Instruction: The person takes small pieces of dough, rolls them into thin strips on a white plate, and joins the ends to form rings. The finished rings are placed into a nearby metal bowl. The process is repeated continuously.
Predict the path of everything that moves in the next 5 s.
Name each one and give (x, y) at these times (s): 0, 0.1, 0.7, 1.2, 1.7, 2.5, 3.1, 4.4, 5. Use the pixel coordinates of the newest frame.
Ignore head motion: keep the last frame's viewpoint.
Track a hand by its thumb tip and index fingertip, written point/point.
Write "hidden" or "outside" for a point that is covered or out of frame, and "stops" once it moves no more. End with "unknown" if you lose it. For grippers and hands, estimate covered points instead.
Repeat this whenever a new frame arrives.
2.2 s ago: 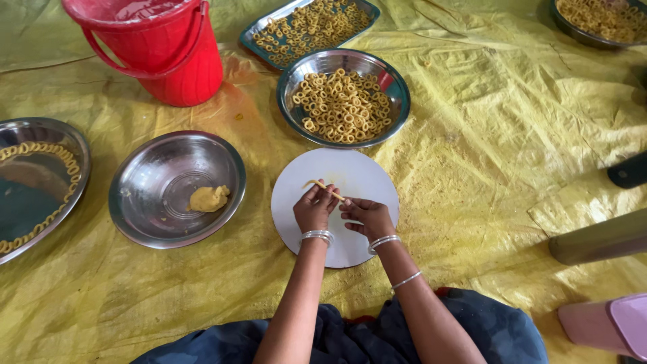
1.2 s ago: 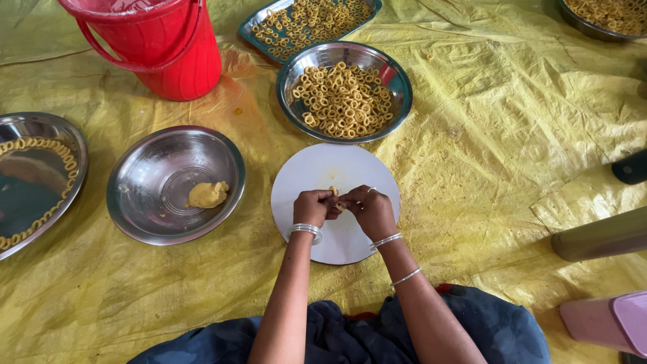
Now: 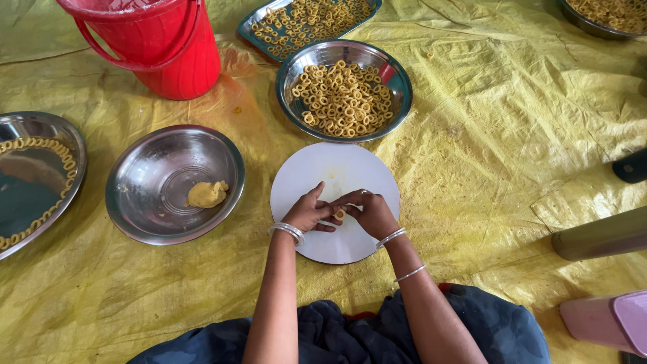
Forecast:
thin yellow dough strip: (343, 209) (343, 209) (358, 204) (356, 203) (355, 202) (347, 203) (339, 195) (339, 222) (343, 225)
small yellow dough ring: (339, 215) (339, 215) (331, 213) (341, 174) (334, 96) hidden hidden hidden hidden
left hand: (336, 207)/(321, 183) (336, 207)/(322, 184) (332, 214)/(326, 190) (340, 163)/(338, 155) (331, 93)/(330, 91) (338, 212)/(340, 224) (333, 193)/(336, 196) (339, 216)/(337, 206) (340, 220)/(343, 219)
right hand: (344, 211)/(335, 203) (343, 210)/(336, 203) (357, 194)/(353, 188) (354, 193)/(350, 189) (355, 196)/(349, 192) (351, 192)/(350, 185) (347, 197)/(348, 192) (360, 200)/(352, 198) (367, 196)/(357, 198)

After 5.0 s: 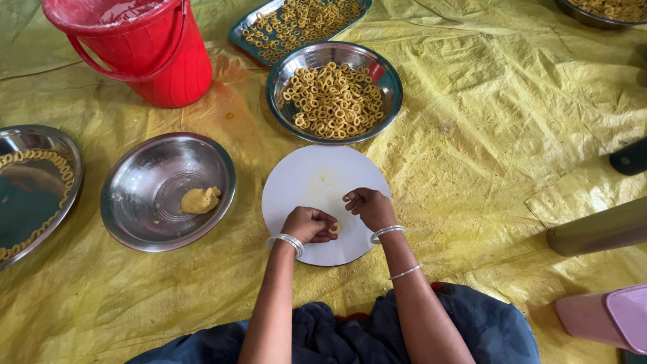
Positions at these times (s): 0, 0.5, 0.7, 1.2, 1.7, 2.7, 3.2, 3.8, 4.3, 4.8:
thin yellow dough strip: (334, 227) (329, 220) (328, 217) hidden hidden hidden hidden (329, 201) hidden hidden
left hand: (331, 223)/(334, 222) (329, 232)/(330, 225) (326, 208)/(326, 208) (320, 185)/(321, 190) (362, 208)/(354, 177) (344, 171)/(324, 143) (296, 199)/(288, 177) (299, 206)/(292, 182) (300, 204)/(293, 184) (294, 207)/(290, 182)
right hand: (357, 198)/(348, 200) (355, 197)/(347, 200) (356, 196)/(347, 199) (346, 199)/(345, 197) (380, 169)/(385, 162) (383, 164)/(384, 159) (317, 214)/(332, 179) (317, 226)/(333, 198) (316, 237)/(334, 204) (311, 245)/(338, 207)

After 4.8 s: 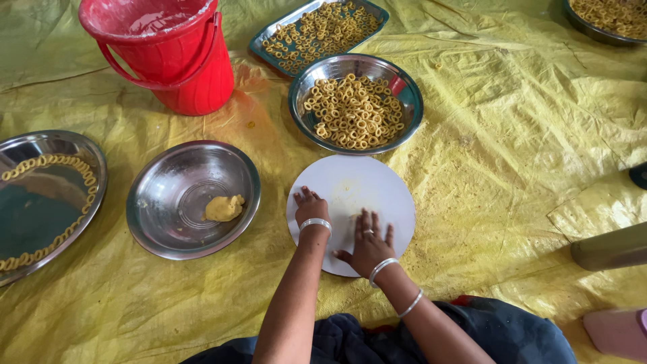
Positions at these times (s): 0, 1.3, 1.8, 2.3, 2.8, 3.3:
thin yellow dough strip: hidden (357, 226) (356, 216) (350, 205) (350, 215) (347, 221)
left hand: (313, 213)/(310, 188) (311, 219)/(314, 196) (354, 220)/(359, 216) (342, 206)/(344, 204) (347, 209)/(347, 216) (349, 220)/(347, 224)
right hand: (335, 252)/(362, 215) (358, 227)/(357, 224) (361, 204)/(361, 199) (359, 203)/(358, 200) (354, 209)/(355, 207) (363, 199)/(361, 193)

